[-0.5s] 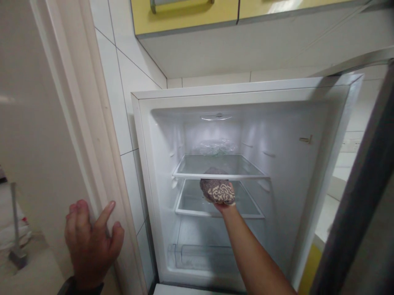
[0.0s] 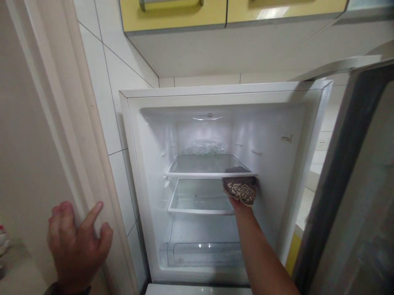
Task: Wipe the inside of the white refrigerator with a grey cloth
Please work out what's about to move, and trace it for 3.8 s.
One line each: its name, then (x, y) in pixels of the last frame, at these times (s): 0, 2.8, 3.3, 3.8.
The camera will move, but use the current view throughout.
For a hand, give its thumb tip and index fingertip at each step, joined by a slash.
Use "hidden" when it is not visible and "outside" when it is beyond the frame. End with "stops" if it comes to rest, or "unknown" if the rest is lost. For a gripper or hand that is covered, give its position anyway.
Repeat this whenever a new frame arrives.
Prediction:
grey patterned cloth: (239, 186) (182, 182) (219, 185) hidden
right hand: (254, 183)/(245, 174) (187, 178)/(180, 174) (226, 179)/(219, 172) unknown

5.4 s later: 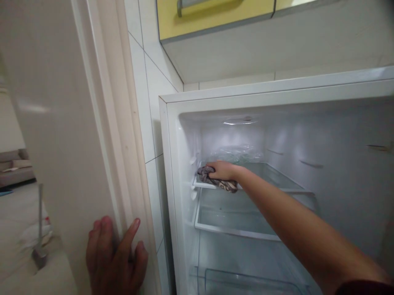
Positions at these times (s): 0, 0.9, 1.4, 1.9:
grey patterned cloth: (215, 178) (232, 169) (239, 164) (219, 171)
clear crinkled plastic packaging: (237, 155) (237, 155) (227, 152) (218, 154)

